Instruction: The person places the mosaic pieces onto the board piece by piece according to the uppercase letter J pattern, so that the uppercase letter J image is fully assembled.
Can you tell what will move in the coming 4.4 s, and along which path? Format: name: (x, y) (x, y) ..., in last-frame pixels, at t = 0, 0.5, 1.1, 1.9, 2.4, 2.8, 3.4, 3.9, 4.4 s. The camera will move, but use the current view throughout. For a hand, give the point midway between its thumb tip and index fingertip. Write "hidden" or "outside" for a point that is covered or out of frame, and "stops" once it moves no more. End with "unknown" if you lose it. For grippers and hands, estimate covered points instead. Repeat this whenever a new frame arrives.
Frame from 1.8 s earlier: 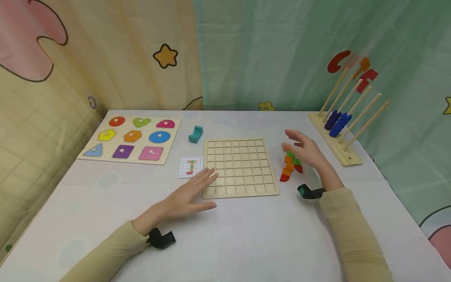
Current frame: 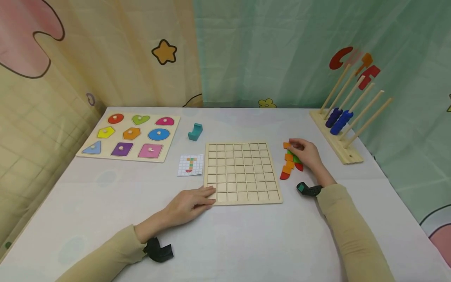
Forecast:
orange square tile: (287, 146) (288, 146) (258, 147) (230, 154) stops
right hand: (289, 143) (290, 143) (259, 144) (229, 151) (233, 150) (266, 137) (291, 140) (292, 145) (292, 149)

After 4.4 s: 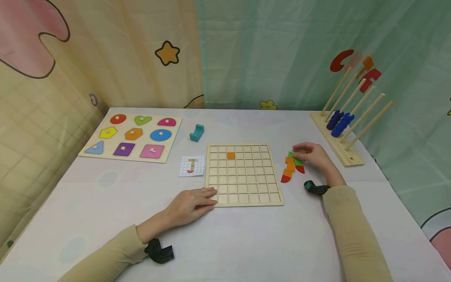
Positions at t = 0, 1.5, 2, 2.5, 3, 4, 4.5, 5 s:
green square tile: (292, 154) (255, 150) (241, 154) stops
right hand: (293, 151) (255, 147) (240, 151) (241, 152) (267, 142) (289, 150) (291, 154) (290, 157)

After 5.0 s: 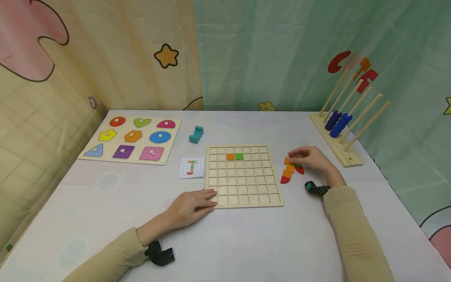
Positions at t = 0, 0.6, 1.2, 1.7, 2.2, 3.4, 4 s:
orange square tile: (288, 161) (288, 161) (288, 161) (288, 160) (286, 156) (248, 156) (248, 156)
right hand: (289, 158) (289, 160) (289, 160) (289, 159) (285, 156) (247, 154) (271, 142)

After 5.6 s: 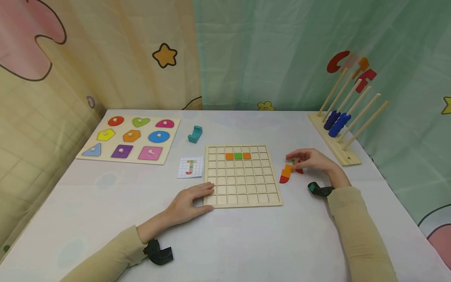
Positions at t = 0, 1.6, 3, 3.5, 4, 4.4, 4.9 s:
orange square tile: (289, 168) (289, 168) (243, 161) (239, 163) stops
right hand: (289, 163) (288, 168) (244, 157) (239, 159) (246, 153) (272, 145) (285, 155)

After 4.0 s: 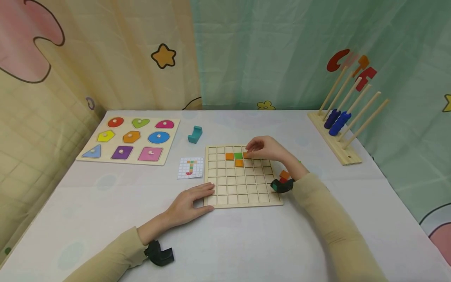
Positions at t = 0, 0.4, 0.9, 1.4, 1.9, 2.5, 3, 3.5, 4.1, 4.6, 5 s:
red quarter-circle tile: (283, 181) (283, 181) (283, 181) (283, 181) (283, 181) (283, 181) (283, 181) (282, 180) (282, 174) (262, 173) (249, 176)
right hand: (246, 153) (273, 145) (285, 154) (284, 165) (287, 167) (286, 175) (283, 180) (282, 182) (282, 176) (262, 172) (249, 176)

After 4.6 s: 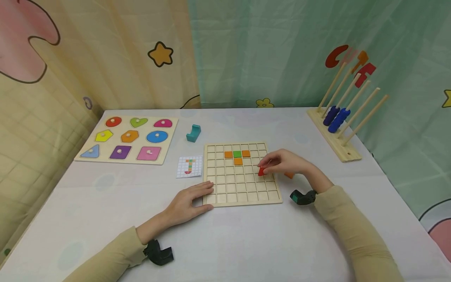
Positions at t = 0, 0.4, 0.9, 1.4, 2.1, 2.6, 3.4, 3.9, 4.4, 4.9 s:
red quarter-circle tile: (261, 171) (248, 175) (242, 178) (241, 185) stops
right hand: (261, 170) (248, 174) (240, 175) (239, 182) (239, 187) (267, 156) (296, 152) (295, 157) stops

